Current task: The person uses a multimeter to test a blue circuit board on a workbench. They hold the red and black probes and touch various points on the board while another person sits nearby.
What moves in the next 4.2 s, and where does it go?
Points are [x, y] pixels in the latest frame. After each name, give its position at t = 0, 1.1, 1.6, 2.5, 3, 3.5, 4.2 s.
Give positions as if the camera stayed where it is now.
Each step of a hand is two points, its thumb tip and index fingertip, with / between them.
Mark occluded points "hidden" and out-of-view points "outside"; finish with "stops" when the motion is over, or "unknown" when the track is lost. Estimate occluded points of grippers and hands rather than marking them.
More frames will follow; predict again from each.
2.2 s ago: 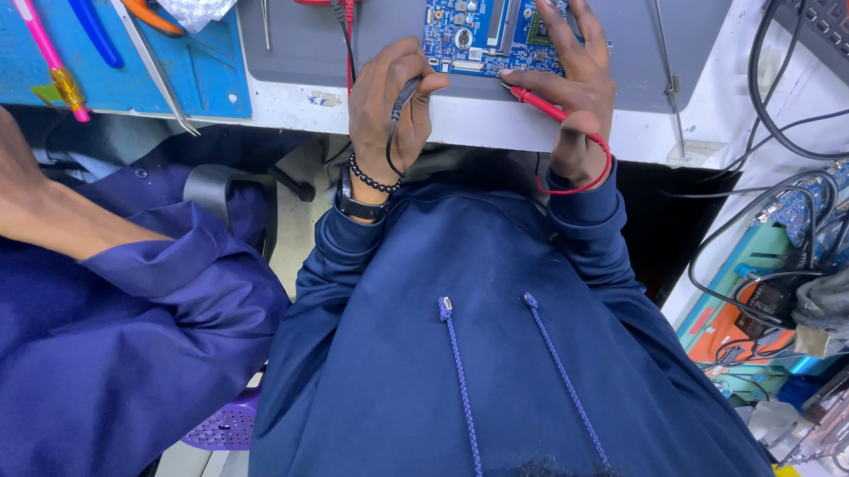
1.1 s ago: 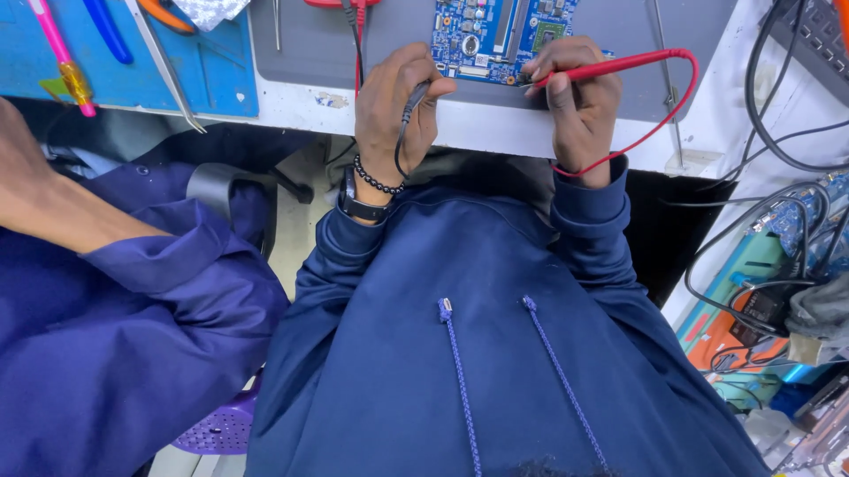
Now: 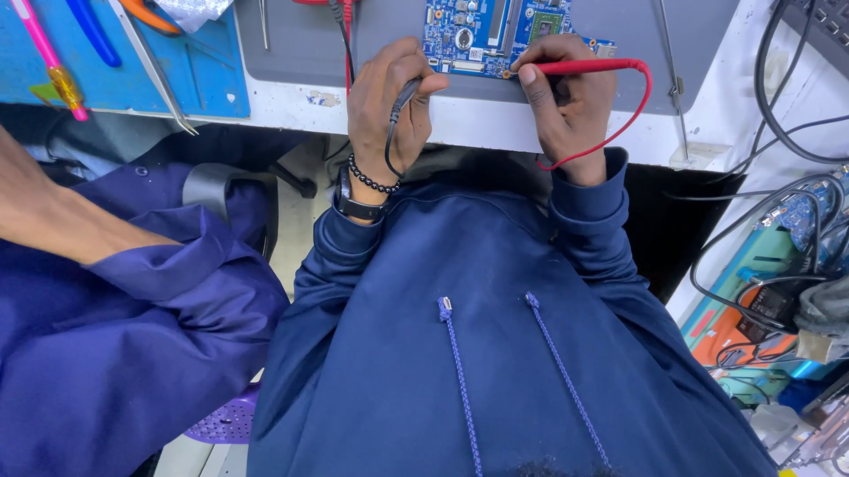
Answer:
red multimeter probe: [581, 66] [577, 77] [584, 76] outside outside outside outside
black multimeter probe: [405, 95] [406, 97] [406, 96] [417, 82] [422, 74] stops
left hand: [438, 82]/[431, 71] [438, 81]/[431, 72] [440, 81]/[429, 69] [449, 64]/[436, 61] [455, 62]/[444, 54] stops
right hand: [524, 63]/[526, 57] [527, 65]/[535, 66] [531, 66]/[538, 68] outside outside outside outside

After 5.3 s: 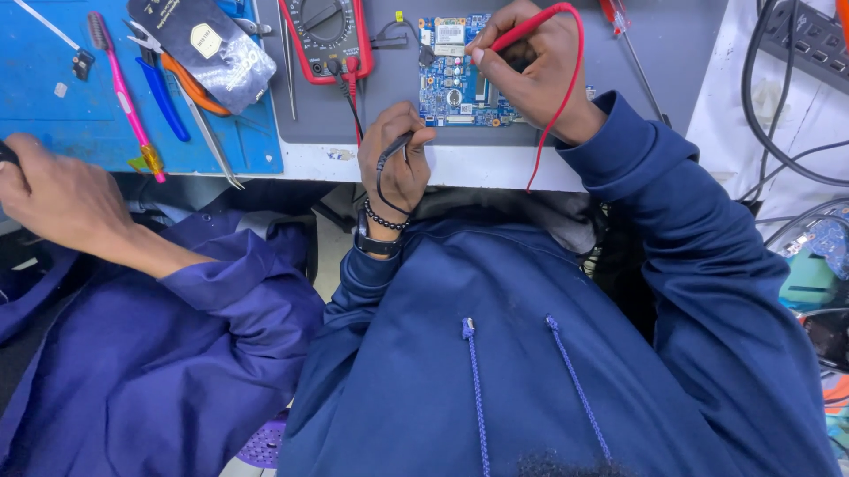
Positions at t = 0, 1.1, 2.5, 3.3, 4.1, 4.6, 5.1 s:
red multimeter probe: [517, 30] [514, 36] [517, 33] [507, 74] [495, 95] stops
right hand: [474, 48]/[481, 44] [471, 52]/[477, 47] [475, 43]/[479, 39] [455, 65]/[474, 67] [454, 87]/[463, 87] [455, 88]/[471, 87] [455, 83]/[470, 86]

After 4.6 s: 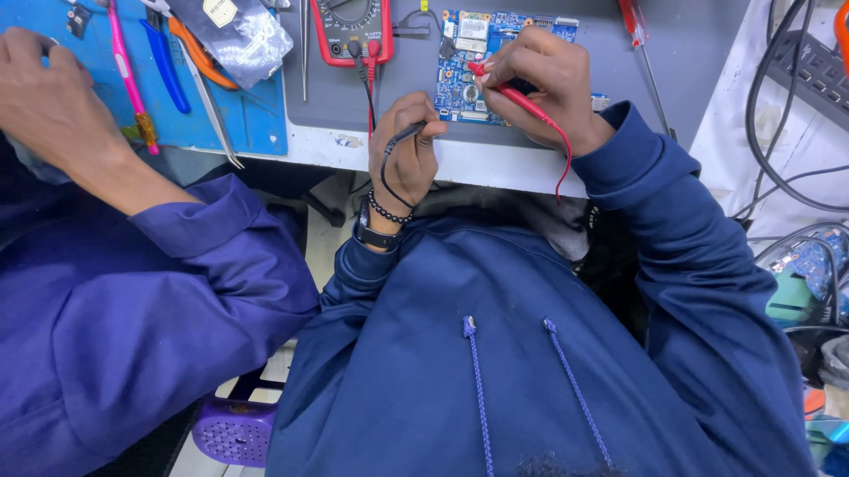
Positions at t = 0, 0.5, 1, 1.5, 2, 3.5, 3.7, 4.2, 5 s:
red multimeter probe: [517, 97] [520, 95] [515, 97] [518, 97] [520, 97] [523, 93] [521, 93] [520, 94] [532, 59]
black multimeter probe: [407, 133] [403, 132] [407, 133] [408, 132] [405, 117] [404, 97] [405, 98] [406, 99] [410, 104]
left hand: [437, 124]/[433, 118] [434, 125]/[430, 115] [437, 126]/[433, 115] [436, 125]/[434, 116] [438, 110]/[439, 106] [435, 86]/[443, 81] [438, 85]/[442, 78] [437, 85]/[442, 79] [439, 91]/[445, 85]
right hand: [475, 82]/[491, 83] [476, 78]/[491, 82] [473, 82]/[489, 84] [476, 80]/[492, 84] [477, 81]/[493, 85] [476, 78]/[493, 83] [477, 78]/[491, 82] [476, 77]/[491, 83] [502, 49]/[502, 44]

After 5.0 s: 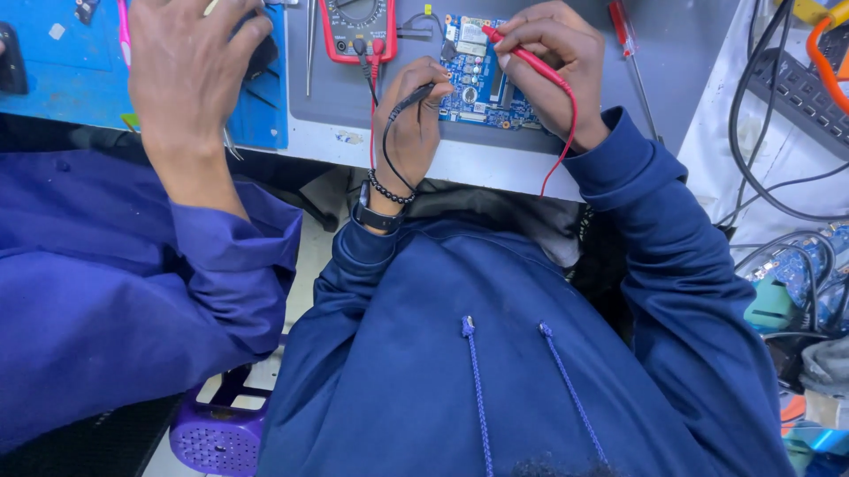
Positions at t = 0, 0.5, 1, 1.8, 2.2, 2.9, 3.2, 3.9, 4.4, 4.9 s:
red multimeter probe: [531, 58] [554, 63] [543, 80] [536, 88] [536, 83] [583, 129] [558, 148] [557, 149] [593, 227] [506, 401]
left hand: [441, 85]/[447, 80] [440, 86]/[448, 83] [442, 86]/[448, 81] [437, 85]/[449, 86] [436, 87]/[450, 89] [429, 88]/[437, 90] [431, 95]/[437, 92] [431, 96]/[437, 92] [430, 93]/[425, 101] [447, 92]/[443, 87]
right hand: [503, 48]/[503, 44] [524, 63]/[527, 57] [514, 75]/[519, 79] [506, 80]/[509, 86] [500, 80]/[501, 81] [557, 125]/[576, 119] [533, 139]/[550, 139] [527, 139]/[546, 138] [624, 259]/[592, 246] [551, 463]/[601, 458]

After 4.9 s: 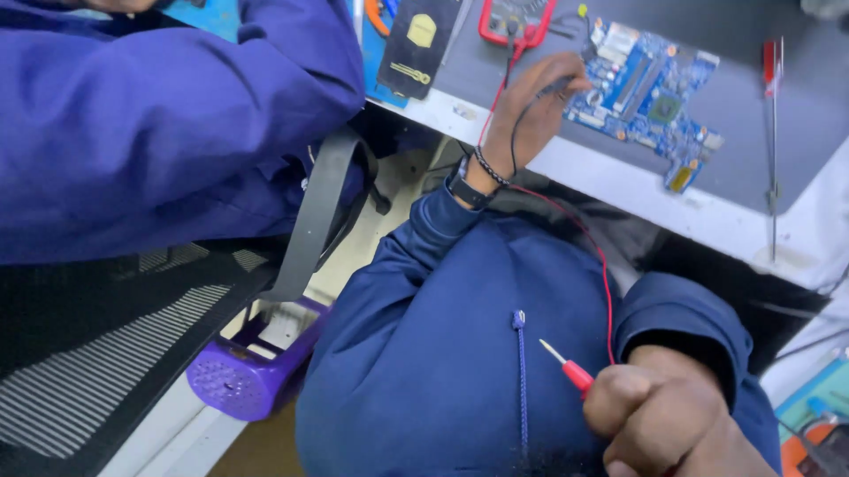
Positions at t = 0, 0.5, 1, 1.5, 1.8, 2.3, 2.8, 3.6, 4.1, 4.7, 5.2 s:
red multimeter probe: [584, 382] [567, 404] [553, 430] [644, 263] [697, 235] [809, 232] [789, 157] [771, 152] [776, 151] stops
right hand: [628, 447]/[676, 459] outside outside/[599, 433] [684, 217]/[631, 217] [806, 218]/[679, 217] [786, 215]/[783, 203] [760, 135]/[759, 135] [749, 129]/[737, 133] stops

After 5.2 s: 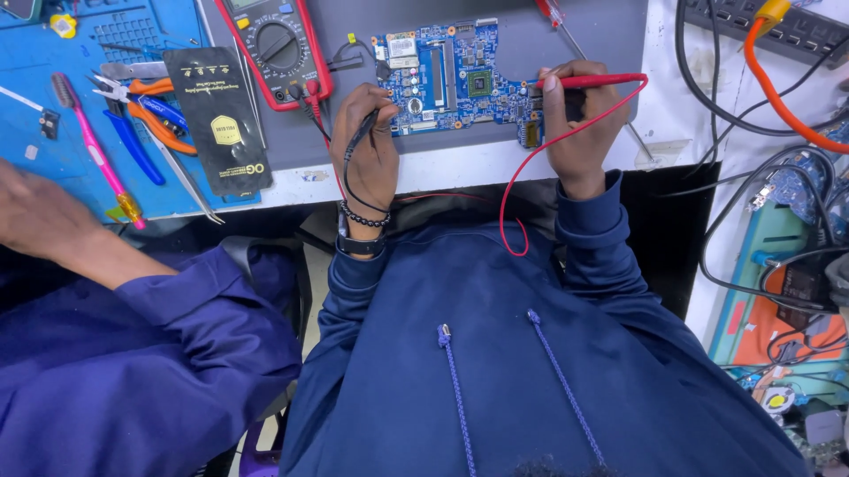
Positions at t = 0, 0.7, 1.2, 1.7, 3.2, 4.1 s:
red multimeter probe: [588, 81] [588, 79] [600, 111] [611, 107] [603, 110] [574, 104]
right hand: [553, 72]/[551, 78] [550, 73]/[552, 76] [565, 100]/[566, 101] [572, 100]/[571, 105] [565, 102]/[564, 106] [539, 92]/[539, 91]

